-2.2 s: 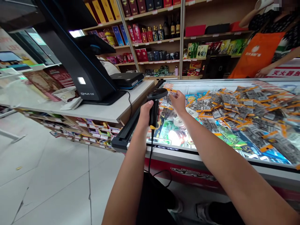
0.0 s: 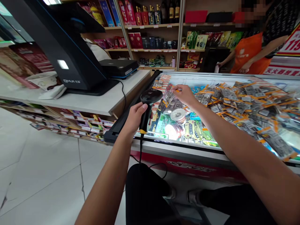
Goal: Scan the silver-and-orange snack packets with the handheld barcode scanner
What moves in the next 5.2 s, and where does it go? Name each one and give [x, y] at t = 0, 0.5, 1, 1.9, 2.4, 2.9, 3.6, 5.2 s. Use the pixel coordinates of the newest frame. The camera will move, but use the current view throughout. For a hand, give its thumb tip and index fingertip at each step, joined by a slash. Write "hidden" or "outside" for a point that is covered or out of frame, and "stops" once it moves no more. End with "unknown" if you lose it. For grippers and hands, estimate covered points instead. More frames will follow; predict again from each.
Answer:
black handheld barcode scanner: [148, 106] [163, 105] [160, 103] [145, 100] [144, 99] [159, 88] [197, 92] [207, 84]
silver-and-orange snack packet: [170, 95] [179, 92] [178, 94] [163, 91] [159, 86] [174, 86] [212, 87] hidden
left hand: [147, 104]/[149, 110] [162, 98]/[164, 106] [157, 96]/[163, 104] [143, 91]/[148, 99] [141, 92]/[148, 99] [158, 81]/[161, 90] [198, 90]/[196, 97] unknown
right hand: [174, 90]/[171, 90] [182, 87]/[181, 84] [183, 88]/[181, 86] [163, 88]/[166, 90] [156, 86]/[164, 84] unknown

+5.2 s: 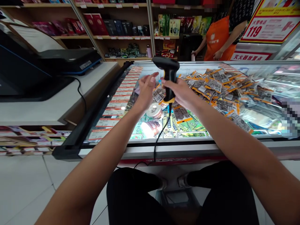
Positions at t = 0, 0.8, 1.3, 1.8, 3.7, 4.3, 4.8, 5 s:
black handheld barcode scanner: [169, 76] [186, 96] [183, 99] [184, 96] [183, 98] [185, 95] [188, 89] [188, 89]
silver-and-orange snack packet: hidden [155, 95] [155, 98] [152, 98] hidden [133, 95] [130, 90] [130, 90]
right hand: [161, 80]/[161, 83] [180, 96]/[180, 100] [176, 100]/[180, 107] [178, 95]/[181, 100] [175, 97]/[180, 102] [177, 93]/[178, 97] [182, 86]/[181, 90] [182, 86]/[181, 89]

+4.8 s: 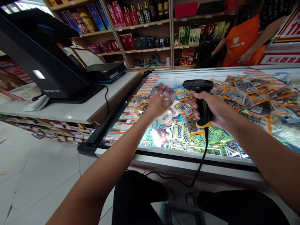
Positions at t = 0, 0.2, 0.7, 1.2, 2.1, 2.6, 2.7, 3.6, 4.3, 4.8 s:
black handheld barcode scanner: [201, 99] [201, 99] [197, 106] [197, 106] [197, 106] [196, 106] [196, 106] [200, 101] [197, 102] [198, 104]
silver-and-orange snack packet: [178, 108] [179, 108] [174, 106] [167, 103] [159, 102] [150, 106] [145, 106] hidden [142, 109] [142, 109]
left hand: [172, 101]/[169, 100] [183, 106]/[177, 105] unknown
right hand: [194, 96]/[193, 99] [193, 96]/[193, 99] [190, 105]/[193, 110] [188, 106]/[193, 112] [188, 104]/[192, 110] [188, 105]/[191, 110] [188, 105]/[189, 108] [194, 98]/[194, 102] [194, 94]/[190, 101] [193, 95]/[191, 105]

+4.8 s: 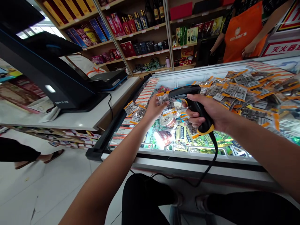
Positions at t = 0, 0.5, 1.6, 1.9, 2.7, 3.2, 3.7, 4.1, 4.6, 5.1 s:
black handheld barcode scanner: [194, 104] [195, 102] [193, 108] [191, 110] [186, 112] [190, 109] [191, 109] [190, 110] [196, 101] [192, 108]
silver-and-orange snack packet: hidden hidden [160, 103] [158, 103] [149, 107] [141, 107] [141, 107] [141, 107] hidden hidden
silver-and-orange snack packet: [193, 130] [193, 130] hidden hidden hidden [177, 126] [169, 114] [168, 112] [150, 107] hidden
silver-and-orange snack packet: hidden hidden hidden hidden hidden hidden hidden hidden [178, 103] [170, 105]
right hand: [187, 96]/[187, 106] [189, 92]/[188, 103] [185, 99]/[184, 110] [182, 104]/[184, 115] [179, 115]/[185, 118] [182, 102]/[181, 111] [183, 101]/[184, 114] [182, 103]/[184, 115] [190, 92]/[188, 103] [185, 102]/[187, 110]

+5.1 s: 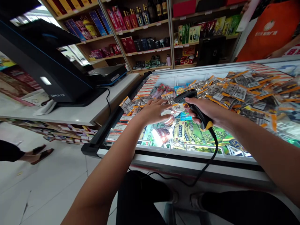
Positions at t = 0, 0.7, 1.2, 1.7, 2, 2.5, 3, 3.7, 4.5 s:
black handheld barcode scanner: [192, 106] [192, 105] [193, 104] [194, 103] [195, 103] [196, 105] [222, 82] [202, 99] [194, 104]
silver-and-orange snack packet: [170, 102] [169, 102] [161, 100] [157, 96] [157, 95] [157, 95] hidden hidden hidden
silver-and-orange snack packet: hidden hidden hidden hidden hidden hidden [192, 97] [167, 93] [156, 91]
left hand: [171, 116]/[174, 106] [171, 116]/[173, 108] [164, 107]/[164, 97] [159, 100]/[158, 94] [153, 95]/[150, 90] [136, 121]/[131, 111] [184, 102]/[180, 91] [164, 92]/[162, 81] [155, 88]/[151, 78]

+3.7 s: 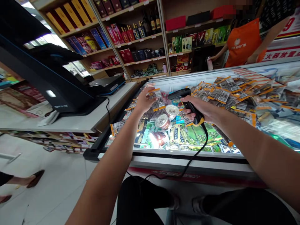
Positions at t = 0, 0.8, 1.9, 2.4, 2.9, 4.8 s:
black handheld barcode scanner: [187, 104] [180, 108] [191, 97] [186, 102] [184, 103] [197, 92]
silver-and-orange snack packet: [157, 100] [148, 99] [146, 103] hidden hidden hidden
silver-and-orange snack packet: hidden hidden [182, 111] [161, 98] [161, 99] hidden
left hand: [157, 98]/[156, 90] [149, 96]/[145, 87] [187, 117]/[180, 112] [159, 99]/[156, 97] [159, 99]/[156, 98] [182, 102]/[180, 94]
right hand: [181, 99]/[182, 105] [174, 109]/[181, 113] [186, 92]/[188, 97] [179, 101]/[182, 106] [178, 103]/[183, 108] [192, 87]/[194, 92]

